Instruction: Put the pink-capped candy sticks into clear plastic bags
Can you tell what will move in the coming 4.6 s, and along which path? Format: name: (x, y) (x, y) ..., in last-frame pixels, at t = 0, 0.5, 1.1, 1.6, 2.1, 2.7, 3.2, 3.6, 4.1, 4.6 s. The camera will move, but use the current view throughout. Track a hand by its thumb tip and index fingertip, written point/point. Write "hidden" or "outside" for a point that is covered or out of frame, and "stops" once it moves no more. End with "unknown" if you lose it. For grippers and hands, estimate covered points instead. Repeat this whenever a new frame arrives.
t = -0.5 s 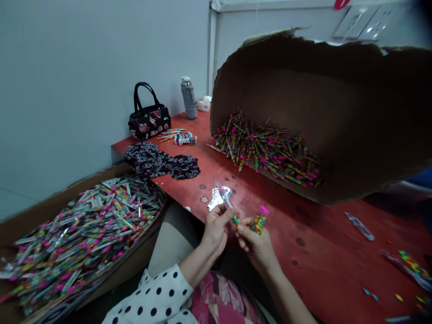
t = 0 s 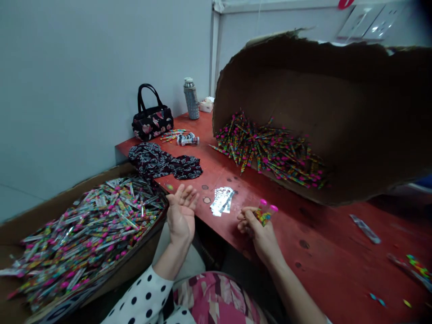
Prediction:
bunch of pink-capped candy sticks: (264, 215) (256, 205) (248, 193) (247, 228) (248, 227) hidden hidden hidden hidden hidden
clear plastic bag: hidden hidden (233, 207) (222, 204) (225, 202) (224, 202) (160, 190) hidden hidden hidden
pink-capped candy stick: hidden hidden hidden (237, 225) (238, 223) (236, 218) (163, 193) hidden hidden hidden
pink-capped candy stick: hidden hidden hidden hidden hidden (251, 224) (254, 217) (253, 215) (248, 197) hidden
left hand: (186, 195)/(194, 189) (224, 201)/(227, 199) (234, 209)/(234, 214) (226, 198)/(224, 202) (228, 199)/(227, 204) (232, 207)/(231, 209) (182, 193)/(193, 188) (222, 202)/(225, 200) (232, 208)/(233, 215) (227, 199)/(227, 203)
right hand: (245, 212)/(242, 212) (241, 205)/(240, 209) (235, 200)/(239, 196) (237, 227)/(234, 233) (237, 225)/(234, 232) (240, 224)/(241, 224) (245, 216)/(241, 214) (244, 214)/(242, 216) (235, 202)/(240, 198) unknown

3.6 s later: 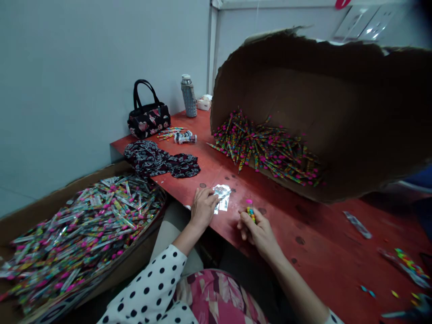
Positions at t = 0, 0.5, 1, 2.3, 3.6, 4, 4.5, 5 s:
clear plastic bag: hidden (229, 206) (222, 202) (218, 198) hidden hidden hidden hidden
pink-capped candy stick: (251, 212) (246, 195) hidden (228, 218) hidden hidden hidden hidden
left hand: (220, 200)/(223, 198) (230, 206)/(231, 213) (225, 197)/(225, 201) (226, 203)/(225, 204) (159, 197)/(161, 195) (193, 193)/(193, 189) (202, 192)/(203, 190) (203, 192)/(204, 191)
right hand: (242, 212)/(240, 213) (233, 200)/(238, 196) unknown

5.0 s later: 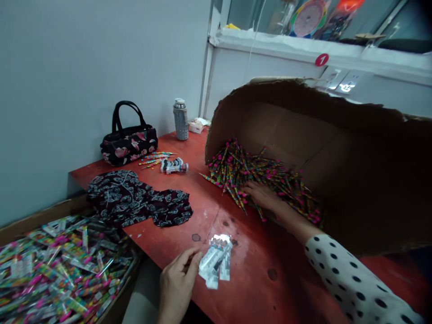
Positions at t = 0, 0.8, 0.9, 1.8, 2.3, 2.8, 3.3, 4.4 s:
bunch of pink-capped candy sticks: hidden (235, 195) (230, 197) (248, 204) (260, 208) (249, 212) (251, 259) (257, 297)
clear plastic bag: hidden hidden hidden hidden (224, 256) (215, 254) (226, 262) (227, 279)
left hand: (201, 256)/(201, 252) (200, 255)/(201, 252) (200, 255)/(201, 251) (210, 260)/(214, 249) (225, 265)/(227, 257) (212, 259)/(213, 249) (235, 280)/(229, 249) (238, 270)/(233, 273)
right hand: (252, 195)/(243, 192) (228, 202)/(235, 200) (229, 206)/(234, 204) unknown

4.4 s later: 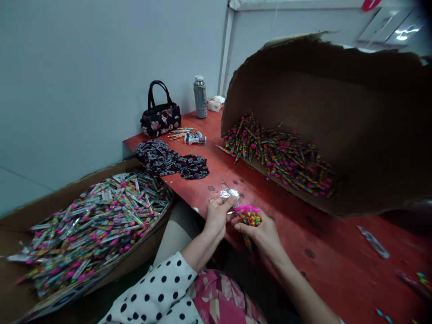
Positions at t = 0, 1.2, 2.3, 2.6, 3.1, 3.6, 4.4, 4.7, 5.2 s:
bunch of pink-capped candy sticks: (250, 218) (257, 220) (265, 239) (265, 239) (268, 234) (249, 226) (270, 213) (256, 205) (256, 201)
clear plastic bag: (229, 204) (238, 208) (235, 203) (240, 204) (235, 203) (227, 202) hidden hidden hidden
pink-capped candy stick: hidden hidden (247, 225) (250, 226) (248, 224) (233, 214) hidden hidden hidden
left hand: (237, 197)/(234, 202) (245, 209)/(242, 211) (240, 200)/(237, 206) (248, 207)/(245, 212) (245, 211)/(242, 215) (238, 212)/(235, 218) (227, 201)/(227, 200) (229, 204)/(231, 199) (236, 207)/(240, 203)
right hand: (237, 224)/(241, 213) (244, 228)/(248, 213) (251, 244)/(252, 234) (254, 241)/(254, 233) (248, 236)/(252, 227) (235, 230)/(239, 221) (255, 213)/(258, 206) (243, 205)/(247, 206) (244, 199)/(247, 201)

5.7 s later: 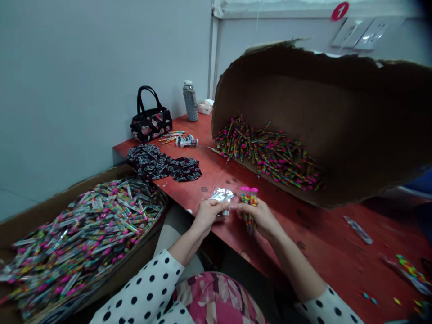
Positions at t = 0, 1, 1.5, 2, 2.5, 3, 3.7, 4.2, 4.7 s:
bunch of pink-capped candy sticks: (249, 202) (250, 216) (252, 220) (243, 216) (261, 215) (245, 199) (246, 224) (250, 223) (249, 221)
clear plastic bag: (226, 207) (231, 200) (227, 200) (214, 198) hidden hidden hidden hidden hidden
clear plastic bag: hidden hidden hidden hidden hidden (229, 202) (220, 198) (228, 202) (226, 202)
pink-capped candy stick: hidden hidden (237, 214) (220, 206) hidden hidden hidden hidden hidden
left hand: (230, 203)/(228, 208) (238, 202)/(237, 204) (234, 204)/(230, 206) (214, 199)/(214, 202) (222, 203)/(223, 198) (226, 207)/(228, 203) (222, 195)/(222, 197) (236, 202)/(234, 205) (233, 208)/(230, 211)
right hand: (237, 205)/(240, 202) (238, 219)/(242, 208) (236, 223)/(241, 218) (232, 218)/(237, 210) (247, 215)/(252, 208) (232, 199)/(236, 201) (236, 226)/(235, 215) (239, 224)/(241, 219) (233, 225)/(237, 221)

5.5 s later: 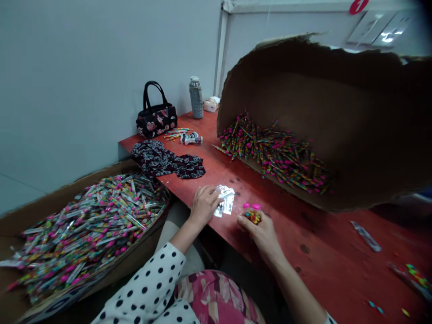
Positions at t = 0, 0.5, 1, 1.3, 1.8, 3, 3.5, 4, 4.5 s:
bunch of pink-capped candy sticks: (252, 215) (252, 200) (254, 205) (249, 228) (254, 224) (267, 219) (252, 202) (251, 196) (241, 223)
clear plastic bag: hidden (236, 199) (231, 206) (228, 202) (236, 201) hidden hidden hidden hidden
clear plastic bag: hidden hidden hidden hidden hidden hidden (229, 203) (232, 209) (224, 190)
left hand: (222, 200)/(223, 194) (230, 206)/(233, 203) (234, 204)/(231, 209) (229, 196)/(227, 199) (245, 208)/(241, 210) (215, 196)/(215, 188) (226, 200)/(229, 199) (235, 207)/(235, 213) (227, 194)/(228, 196)
right hand: (240, 217)/(244, 216) (238, 200)/(243, 202) (242, 204)/(241, 203) (239, 228)/(236, 221) (241, 223)/(240, 219) (250, 214)/(253, 215) (238, 200)/(242, 202) (238, 198)/(243, 197) (236, 227)/(235, 223)

